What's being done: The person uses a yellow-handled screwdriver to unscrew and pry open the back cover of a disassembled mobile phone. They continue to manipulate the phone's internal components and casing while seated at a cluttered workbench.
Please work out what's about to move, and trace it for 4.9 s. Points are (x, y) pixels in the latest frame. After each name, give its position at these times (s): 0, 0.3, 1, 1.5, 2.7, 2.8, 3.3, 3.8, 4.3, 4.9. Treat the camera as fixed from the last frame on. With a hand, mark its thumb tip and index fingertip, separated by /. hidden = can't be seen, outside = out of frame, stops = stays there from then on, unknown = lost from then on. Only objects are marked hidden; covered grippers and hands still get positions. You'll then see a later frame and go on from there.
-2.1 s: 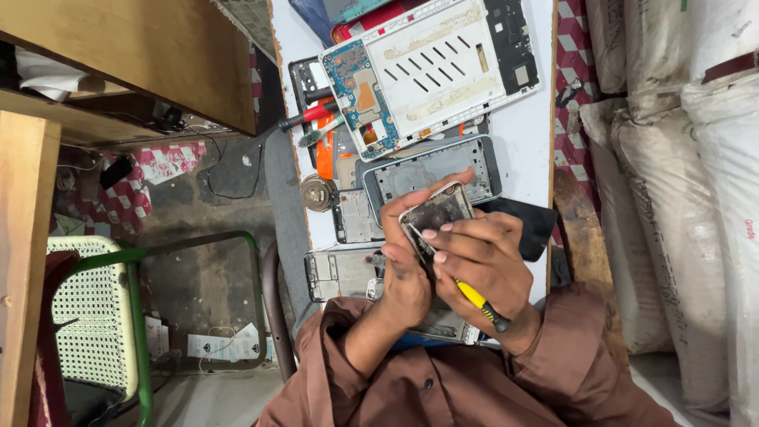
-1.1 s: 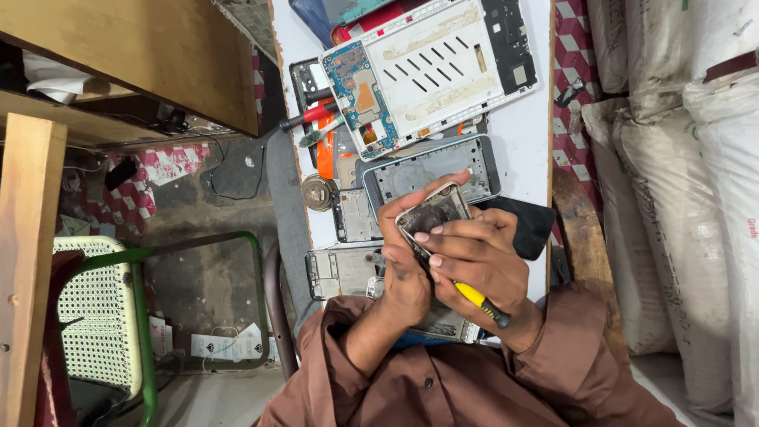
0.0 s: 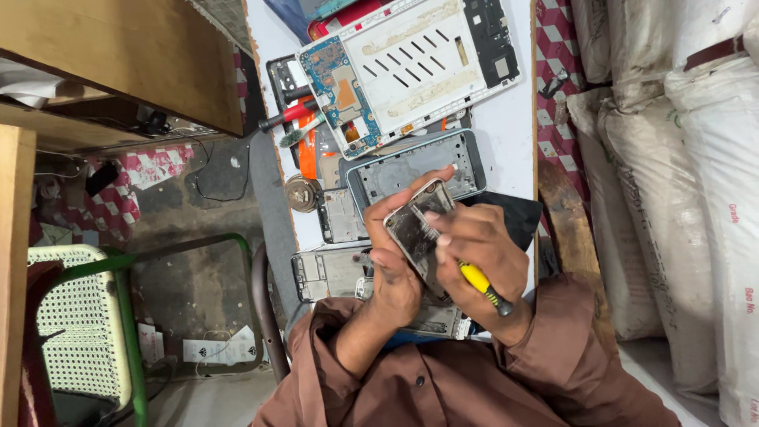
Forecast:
yellow-handled screwdriver: (467, 270) (461, 282) (465, 274) (457, 280) (459, 277) (462, 269) (468, 262) (464, 271) (462, 277) (459, 288)
left hand: (377, 257)/(408, 191) (378, 257)/(410, 194) (388, 255)/(415, 199) (388, 255)/(412, 201) (388, 251)/(412, 193) (388, 248)/(412, 193) (390, 248)/(412, 196) (391, 250)/(414, 198) (386, 250)/(412, 197) (377, 260)/(411, 193)
right hand: (434, 255)/(439, 247) (429, 261)/(436, 250) (435, 252)/(441, 243) (431, 259)/(436, 248) (432, 250)/(438, 244) (434, 245)/(440, 238) (440, 239)/(449, 231) (437, 246)/(446, 236) (436, 254)/(443, 244) (428, 264)/(435, 256)

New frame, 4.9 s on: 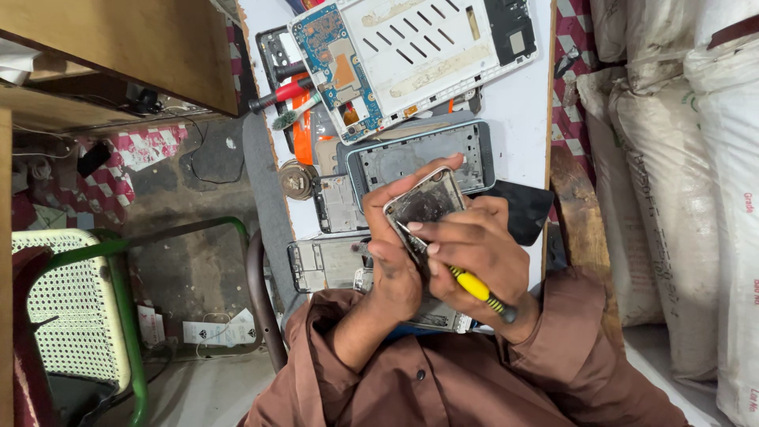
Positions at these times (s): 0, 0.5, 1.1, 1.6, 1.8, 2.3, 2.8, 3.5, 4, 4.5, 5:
phone back cover with dark patch: (425, 208) (425, 207) (431, 209) (437, 209) (435, 213) (434, 211) (434, 206) (437, 209) (436, 207) (436, 208) (439, 212)
yellow-handled screwdriver: (465, 280) (466, 282) (476, 280) (484, 282) (492, 290) (495, 287) (486, 283) (492, 289) (474, 284) (481, 287) (495, 292)
left hand: (378, 252)/(413, 180) (371, 257)/(414, 179) (375, 263)/(419, 185) (379, 259)/(423, 187) (374, 257)/(421, 184) (371, 255)/(417, 181) (371, 253)/(417, 185) (377, 247)/(421, 179) (376, 250)/(422, 182) (376, 252)/(420, 183) (389, 230)/(426, 167)
right hand: (432, 255)/(439, 246) (431, 256)/(439, 251) (440, 259)/(446, 253) (442, 263)/(447, 258) (449, 271)/(453, 266) (446, 267)/(449, 258) (437, 267)/(444, 257) (439, 297)/(431, 249) (417, 277)/(429, 236) (422, 274)/(430, 246) (430, 273)/(438, 261)

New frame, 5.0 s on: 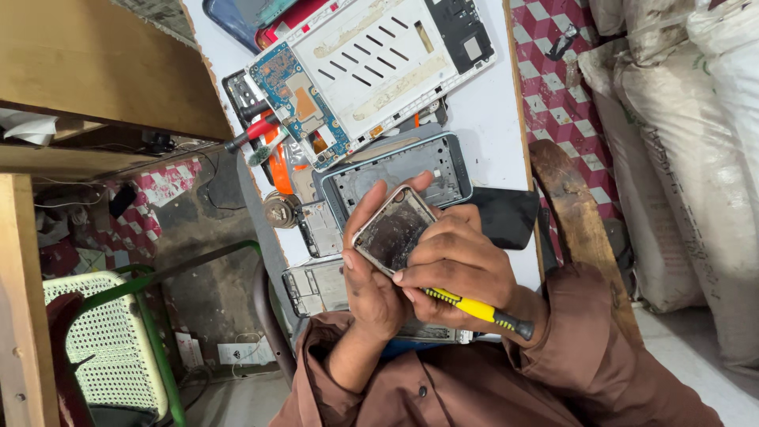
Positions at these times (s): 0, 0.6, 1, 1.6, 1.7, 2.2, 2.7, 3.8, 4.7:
phone back cover with dark patch: (396, 231) (394, 246) stops
yellow-handled screwdriver: (463, 304) (481, 314) (460, 326) (481, 317) (480, 315) (485, 312) (494, 306) (470, 322) (471, 325)
left hand: (346, 257)/(380, 187) (327, 247)/(382, 187) (317, 239)/(377, 178) (322, 250)/(383, 187) (322, 247)/(385, 190) (321, 251)/(383, 192) (317, 249)/(381, 199) stops
right hand: (399, 290)/(401, 278) (424, 301)/(423, 284) (418, 311)/(413, 294) (440, 310)/(429, 298) (441, 312)/(427, 297) (441, 309)/(432, 294) (451, 295)/(441, 284) (434, 325)/(426, 309) (429, 329)/(420, 311)

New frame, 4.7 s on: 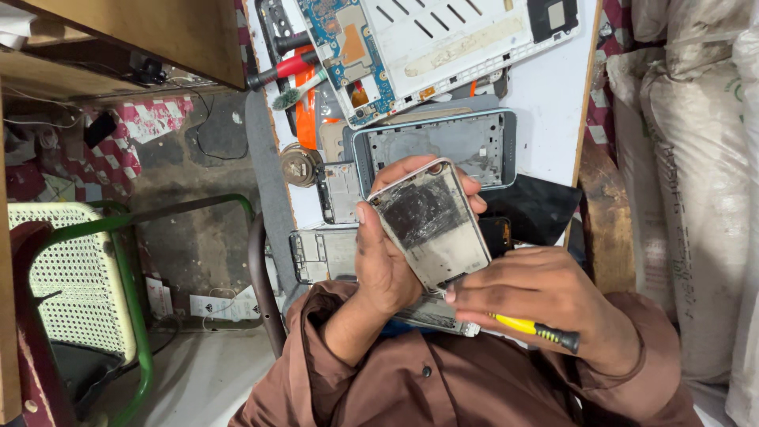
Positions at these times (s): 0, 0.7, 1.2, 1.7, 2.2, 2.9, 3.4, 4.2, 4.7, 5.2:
yellow-handled screwdriver: (505, 319) (494, 320) (498, 317) (491, 319) (487, 319) (495, 327) (499, 310) (487, 325) (493, 318) (485, 327)
left hand: (354, 209)/(429, 169) (350, 205)/(427, 168) (357, 210)/(432, 169) (355, 208)/(430, 175) (341, 214)/(429, 174) (334, 217)/(432, 171) (344, 223)/(440, 171) stops
right hand: (456, 317)/(452, 297) (449, 318)/(444, 291) (449, 316)/(444, 290) (439, 313)/(437, 286) (437, 304)/(432, 280) (445, 298)/(445, 283) (450, 279)/(456, 261) (441, 300)/(435, 283) (454, 289)/(449, 270) (439, 299)/(435, 281)

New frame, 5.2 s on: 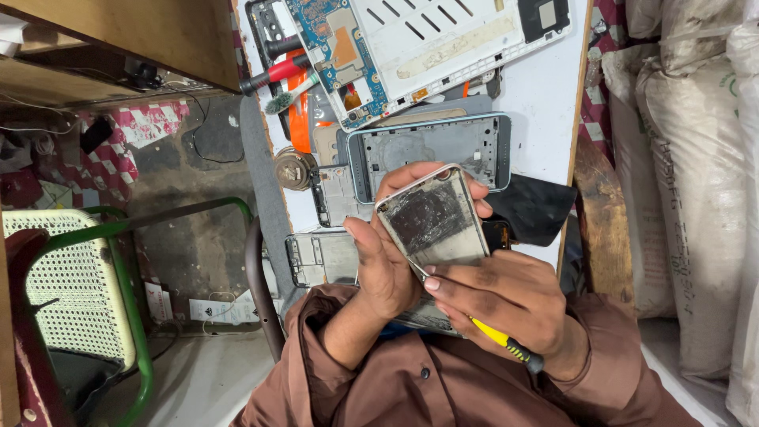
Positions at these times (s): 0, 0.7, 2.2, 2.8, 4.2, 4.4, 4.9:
yellow-handled screwdriver: (483, 326) (484, 320) (497, 308) (505, 305) (714, 170) (708, 168) (716, 167)
left hand: (342, 224)/(438, 169) (341, 222)/(437, 175) (350, 220)/(440, 173) stops
right hand: (437, 299)/(432, 281) (446, 291)/(440, 274) (459, 280)/(460, 261) (466, 276)/(469, 259) (739, 153)/(701, 137) (739, 157)/(691, 141) (736, 152)/(705, 141)

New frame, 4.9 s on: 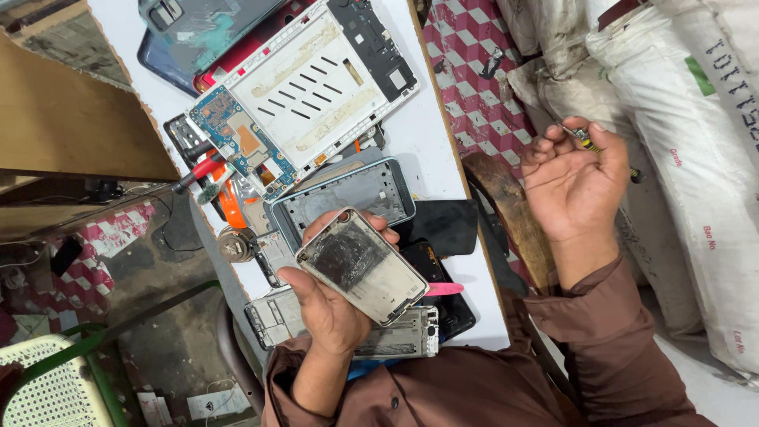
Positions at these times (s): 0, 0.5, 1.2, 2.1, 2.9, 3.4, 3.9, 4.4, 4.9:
yellow-handled screwdriver: (589, 145) (609, 159) (584, 157) (574, 166) (582, 164) (610, 158) (496, 257) (438, 292) (444, 324)
left hand: (277, 274)/(343, 212) (280, 274)/(347, 214) (285, 273)/(350, 213) (298, 268)/(355, 213) (298, 268)/(355, 213) (284, 273)/(348, 213) (268, 280)/(346, 208) (281, 272)/(348, 197) (271, 270)/(343, 203)
right hand: (598, 129)/(573, 127) (593, 124)/(559, 109) (561, 131)/(523, 163) (532, 147)/(523, 167) (542, 148)/(531, 163) (601, 128)/(540, 162) (444, 223)/(452, 211) (410, 279)/(413, 255) (410, 340)/(401, 319)

